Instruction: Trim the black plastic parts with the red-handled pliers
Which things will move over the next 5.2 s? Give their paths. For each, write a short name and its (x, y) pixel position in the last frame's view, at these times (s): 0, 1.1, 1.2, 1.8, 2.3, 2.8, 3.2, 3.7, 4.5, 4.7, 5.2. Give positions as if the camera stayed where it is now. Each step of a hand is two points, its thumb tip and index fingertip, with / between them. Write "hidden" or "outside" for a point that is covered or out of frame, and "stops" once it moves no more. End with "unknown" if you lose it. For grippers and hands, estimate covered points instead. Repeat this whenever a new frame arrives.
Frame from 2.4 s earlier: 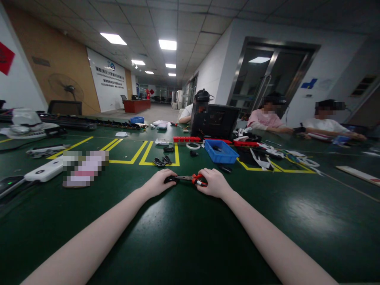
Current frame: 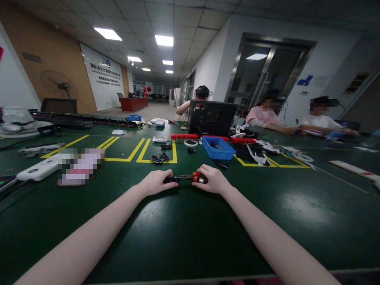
black plastic part: (170, 180) (166, 187) stops
left hand: (177, 184)/(171, 181) (172, 192)/(167, 188) (172, 192)/(168, 188) (173, 188)/(168, 187) (173, 187)/(169, 186) (173, 187)/(169, 186) (172, 186)/(169, 186) (172, 186)/(169, 186) (173, 188)/(171, 186) (173, 187)/(170, 186) (172, 190)/(172, 182)

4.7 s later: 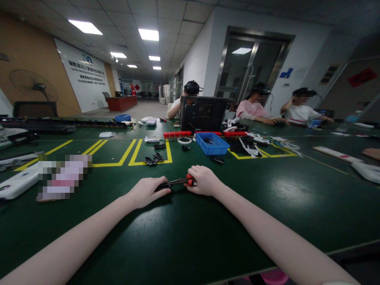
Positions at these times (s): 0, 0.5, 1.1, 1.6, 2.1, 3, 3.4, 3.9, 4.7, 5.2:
left hand: (170, 189)/(167, 188) (169, 192)/(168, 184) (170, 193)/(169, 186) (170, 193)/(175, 177) (169, 190)/(175, 177) (169, 193)/(173, 177) (168, 190)/(169, 180) (167, 190)/(170, 182) stops

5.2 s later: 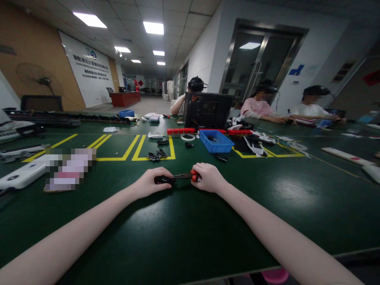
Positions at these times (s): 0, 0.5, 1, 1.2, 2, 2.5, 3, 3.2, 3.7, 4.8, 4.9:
right hand: (193, 180)/(195, 175) (193, 180)/(194, 175) (193, 179)/(194, 174) (192, 180)/(194, 174) (197, 177)/(191, 172) (184, 183)/(193, 179) (185, 177)/(193, 180) (185, 177)/(194, 180) (187, 175)/(194, 178) (190, 173)/(195, 177) (190, 172)/(195, 176)

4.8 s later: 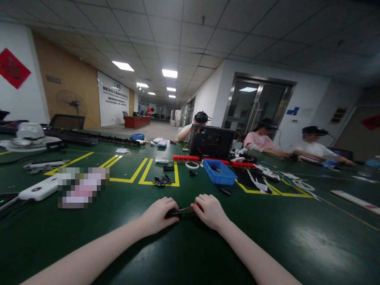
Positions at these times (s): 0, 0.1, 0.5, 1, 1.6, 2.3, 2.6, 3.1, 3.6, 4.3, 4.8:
red-handled pliers: (190, 210) (190, 210) (198, 206) (202, 203) stops
left hand: (177, 219)/(178, 214) (176, 219)/(178, 214) (176, 219)/(180, 213) (173, 218)/(180, 212) (174, 218)/(179, 207) (177, 214)/(178, 216) (178, 215)/(176, 219) (176, 211)/(179, 212) (177, 216)/(180, 210) (177, 220)/(181, 215) (177, 220)/(181, 215)
right hand: (192, 203)/(197, 208) (193, 203)/(197, 208) (198, 197)/(203, 203) (197, 217)/(191, 220) (190, 220)/(190, 222) (183, 216)/(182, 217) (182, 216)/(180, 217) (182, 211)/(181, 212) (185, 207)/(182, 209) (182, 211)/(181, 213) (181, 209)/(181, 211)

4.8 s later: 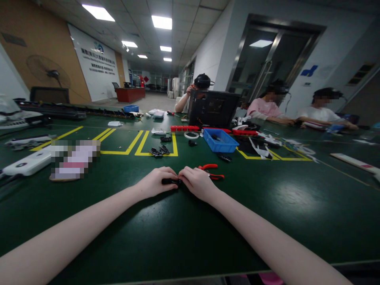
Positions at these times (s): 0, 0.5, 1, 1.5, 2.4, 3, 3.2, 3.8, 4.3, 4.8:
red-handled pliers: (204, 169) (204, 169) (204, 169) (204, 169) (204, 169) (196, 170) (198, 171) (195, 170) (194, 173) (193, 174)
right hand: (181, 176)/(181, 178) (180, 177)/(180, 178) (179, 178)/(179, 179) (179, 180)/(179, 181) (178, 181)/(179, 182) (186, 175)/(183, 165) (196, 177)/(196, 165) (193, 174)/(198, 169) (193, 177)/(196, 172) (192, 178)/(196, 174)

